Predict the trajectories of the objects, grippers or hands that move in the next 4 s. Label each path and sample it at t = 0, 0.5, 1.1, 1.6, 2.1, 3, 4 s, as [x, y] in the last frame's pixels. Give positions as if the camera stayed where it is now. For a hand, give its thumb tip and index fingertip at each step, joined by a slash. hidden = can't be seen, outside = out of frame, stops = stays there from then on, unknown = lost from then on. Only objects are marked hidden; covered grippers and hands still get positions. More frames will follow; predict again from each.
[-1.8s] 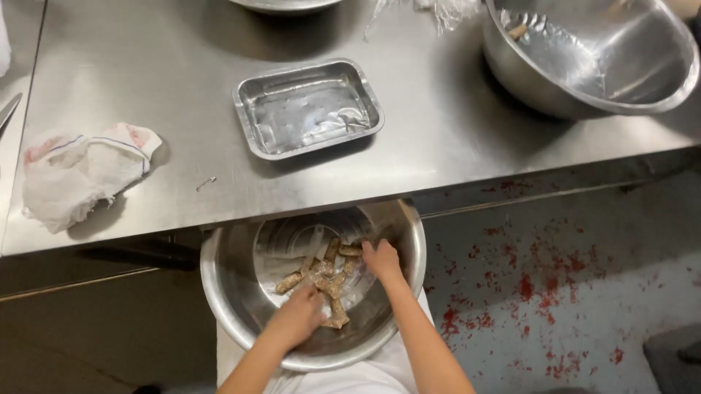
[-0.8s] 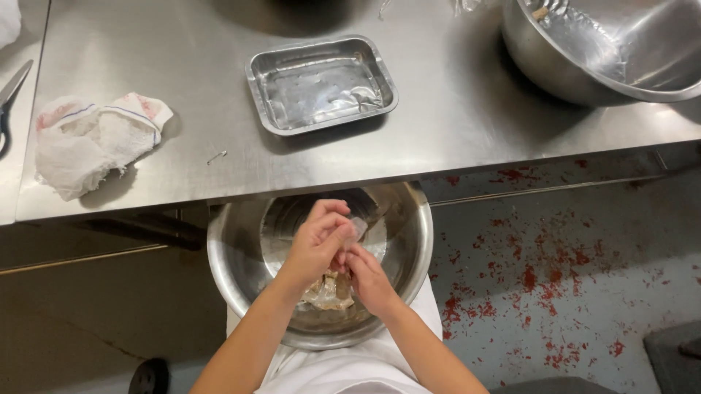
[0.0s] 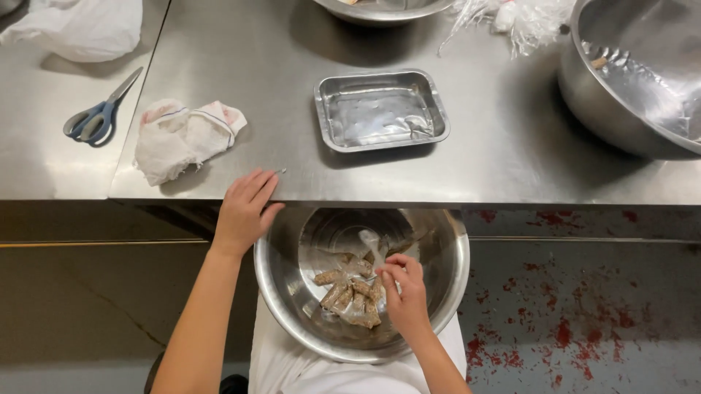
white cloth with blue stripe: [186, 138] [186, 138] [186, 138] [186, 138] [186, 138] [186, 138] [339, 285]
small metal safety pin: [278, 173] hidden hidden [270, 159] stops
left hand: [282, 204]/[276, 180] [370, 263]/[375, 267] [383, 273]/[380, 282] [359, 223]/[360, 208] [374, 249]/[384, 248] [233, 149]/[203, 124] [378, 277]/[381, 277]
right hand: [386, 273]/[375, 271] [396, 262]/[392, 262] [392, 261]/[388, 263] [394, 266]/[384, 278] [370, 276]/[375, 284] [391, 280]/[392, 277] [385, 276]/[383, 267]

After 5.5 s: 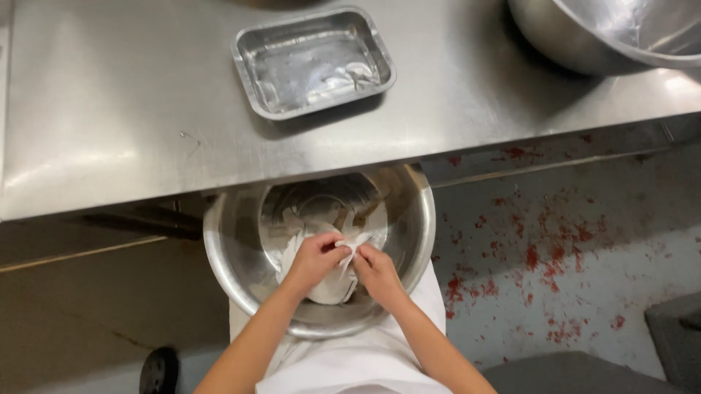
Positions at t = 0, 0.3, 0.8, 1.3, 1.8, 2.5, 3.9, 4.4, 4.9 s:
white cloth with blue stripe: [329, 276] [322, 272] [317, 252] [311, 248] [315, 253] stops
large steel mixing bowl: [613, 22] [613, 22] [613, 22] [613, 22] [613, 22] [613, 22] outside outside outside
small sausage in clear casing: [353, 252] [340, 262] [503, 102] outside outside outside hidden outside outside
small sausage in clear casing: hidden hidden hidden [364, 219] [348, 242] [337, 277] [324, 252] stops
left hand: [349, 250]/[349, 244] [315, 239]/[325, 242] [300, 232]/[295, 213] [342, 253]/[347, 244] [344, 212]/[358, 223] [298, 192]/[308, 214] [277, 256]/[279, 234] [203, 289]/[202, 267] [204, 275]/[208, 257]
right hand: [356, 257]/[355, 266] [338, 264]/[333, 270] [539, 93]/[531, 95] [363, 209]/[371, 203] [342, 225]/[337, 239] [332, 260]/[321, 269] outside outside/[95, 1] outside/[94, 5]

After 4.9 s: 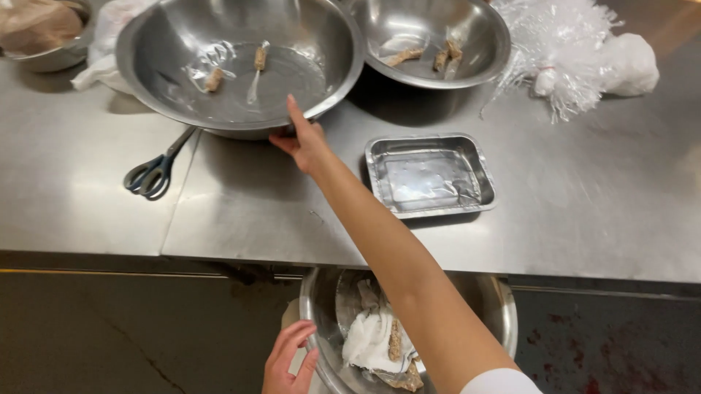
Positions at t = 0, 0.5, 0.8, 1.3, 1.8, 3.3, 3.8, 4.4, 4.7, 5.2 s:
white cloth with blue stripe: [375, 337] [375, 337] [373, 336] [451, 354] stops
large steel mixing bowl: [239, 60] [280, 113] stops
small metal safety pin: [315, 216] [315, 216] [315, 216] [315, 216] [315, 216] [315, 216] [315, 216] [315, 216] [315, 216] [349, 240]
small sausage in clear casing: [261, 57] hidden hidden hidden hidden [341, 88] [341, 88] hidden hidden hidden
small sausage in clear casing: [394, 340] [394, 340] [393, 352] [420, 374] outside [589, 343] [485, 342] [423, 372] [404, 369] [425, 336]
left hand: [314, 347]/[317, 329] [373, 324]/[375, 315] [385, 385]/[380, 384] [435, 340]/[443, 337] [415, 316]/[419, 340] [431, 201]/[422, 203] [380, 257]/[384, 235] [410, 329]/[414, 336] [389, 293]/[391, 294] [368, 275]/[359, 255]
right hand: [290, 97]/[293, 117] [451, 284]/[444, 287] [389, 316]/[394, 310] [419, 346]/[414, 351] [434, 380]/[428, 390] [583, 341]/[569, 350] [474, 329]/[467, 331] [423, 340]/[421, 339] [414, 355]/[413, 357] [440, 330]/[438, 327]

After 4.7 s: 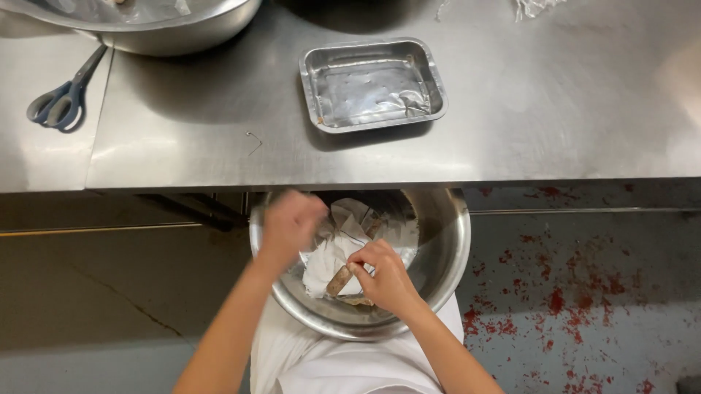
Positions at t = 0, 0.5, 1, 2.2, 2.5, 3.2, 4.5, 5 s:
white cloth with blue stripe: [333, 257] [333, 257] [333, 257] [352, 240] [354, 247] [353, 244] [339, 235] [339, 235]
small metal safety pin: [254, 141] [283, 163] hidden [268, 142] stops
small sausage in clear casing: [340, 280] [363, 249] [375, 252] [373, 272] [368, 285] [385, 285] hidden hidden
left hand: [320, 209]/[323, 210] [302, 195]/[289, 174] [372, 249]/[375, 249] [360, 272]/[361, 273] [362, 279]/[361, 283] [381, 258]/[381, 260] [348, 266]/[351, 237] [351, 241]/[357, 232]
right hand: [350, 267]/[349, 268] [378, 242]/[377, 239] [377, 242]/[375, 241] [375, 270]/[364, 265] [370, 279]/[377, 279] [383, 266]/[375, 269] [364, 252]/[361, 244] [382, 286]/[383, 273]

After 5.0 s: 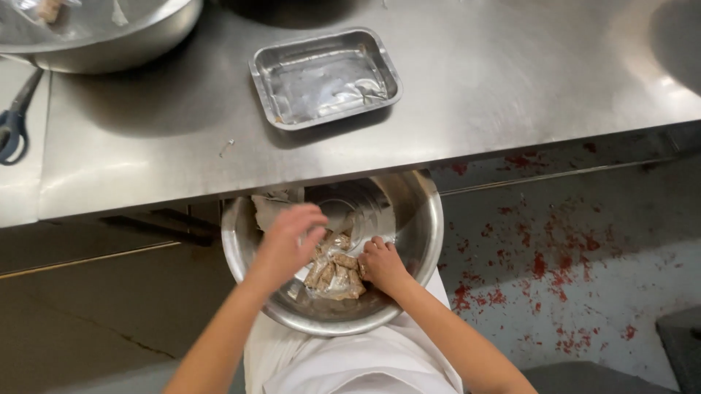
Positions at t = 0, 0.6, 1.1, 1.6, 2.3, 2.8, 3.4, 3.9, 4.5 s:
rectangular steel tray: [325, 79] [325, 79] [325, 79] [325, 79] [325, 79] [325, 79] [325, 79] [327, 97] [320, 117]
small sausage in clear casing: hidden [333, 240] [337, 275] [349, 274] [371, 239] [428, 217] [382, 233] [376, 247] [345, 230]
left hand: [323, 234]/[328, 223] [321, 252]/[322, 239] [322, 214]/[336, 227] [286, 209]/[283, 196] [362, 233]/[358, 230] [320, 114]/[312, 112] [306, 174]/[305, 149] [304, 150]/[306, 148] [358, 248]/[365, 254]
right hand: [366, 274]/[366, 262] [331, 227]/[333, 228] [342, 241]/[333, 249] [342, 255]/[336, 268] [375, 236]/[375, 247] [430, 218]/[420, 228] [375, 225]/[368, 230] [378, 237]/[371, 241] [360, 226]/[357, 226]

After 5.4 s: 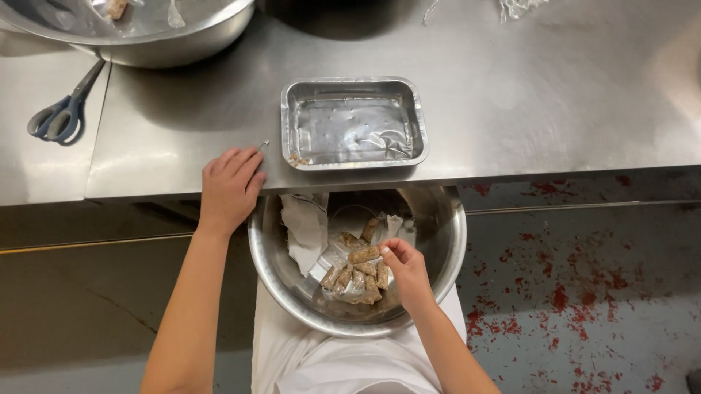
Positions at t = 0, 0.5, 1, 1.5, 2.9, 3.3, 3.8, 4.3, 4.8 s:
white cloth with blue stripe: [306, 230] [306, 230] [306, 230] [306, 230] [309, 217] [327, 236] [309, 225] stops
small metal safety pin: [263, 146] [258, 152] [253, 158] [248, 164] stops
small sausage in clear casing: [365, 254] [352, 245] [357, 255] [372, 263] [356, 264] [334, 260] hidden hidden hidden
small sausage in clear casing: hidden hidden hidden hidden hidden hidden hidden [367, 253] [357, 295]
left hand: [266, 171]/[261, 155] [334, 238]/[341, 240] [249, 159]/[259, 155] [368, 263]/[370, 263] [323, 241]/[321, 238] [326, 245]/[330, 247] [338, 269]/[349, 250] [345, 256]/[348, 241] [335, 216]/[342, 225]
right hand: [384, 250]/[381, 247] [367, 240]/[364, 241] [373, 250]/[370, 248] [373, 262]/[368, 260] [359, 256]/[351, 257] [331, 259]/[327, 258] [363, 243]/[352, 237] [377, 231]/[371, 233] [357, 265]/[350, 274]

